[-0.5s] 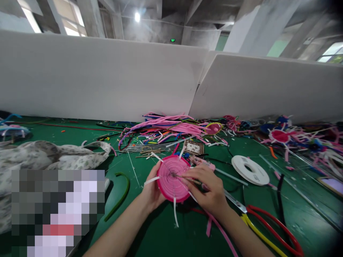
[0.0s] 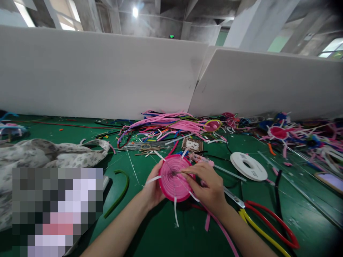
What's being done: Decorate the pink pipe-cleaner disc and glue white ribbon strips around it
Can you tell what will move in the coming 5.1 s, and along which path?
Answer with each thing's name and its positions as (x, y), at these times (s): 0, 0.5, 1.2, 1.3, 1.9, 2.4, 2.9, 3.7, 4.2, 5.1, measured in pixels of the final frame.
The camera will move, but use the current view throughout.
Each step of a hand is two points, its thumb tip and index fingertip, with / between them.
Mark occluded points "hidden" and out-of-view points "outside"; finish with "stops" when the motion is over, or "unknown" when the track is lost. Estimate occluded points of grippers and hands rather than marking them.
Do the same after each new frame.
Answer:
right hand: (184, 174)/(182, 172) (184, 175)/(182, 172) (185, 174)/(183, 170) (185, 173)/(183, 169) (185, 173)/(184, 172) (185, 173)/(186, 173) (184, 174)/(185, 171) (187, 172)/(190, 160) (185, 174)/(184, 173) (185, 174)/(186, 175)

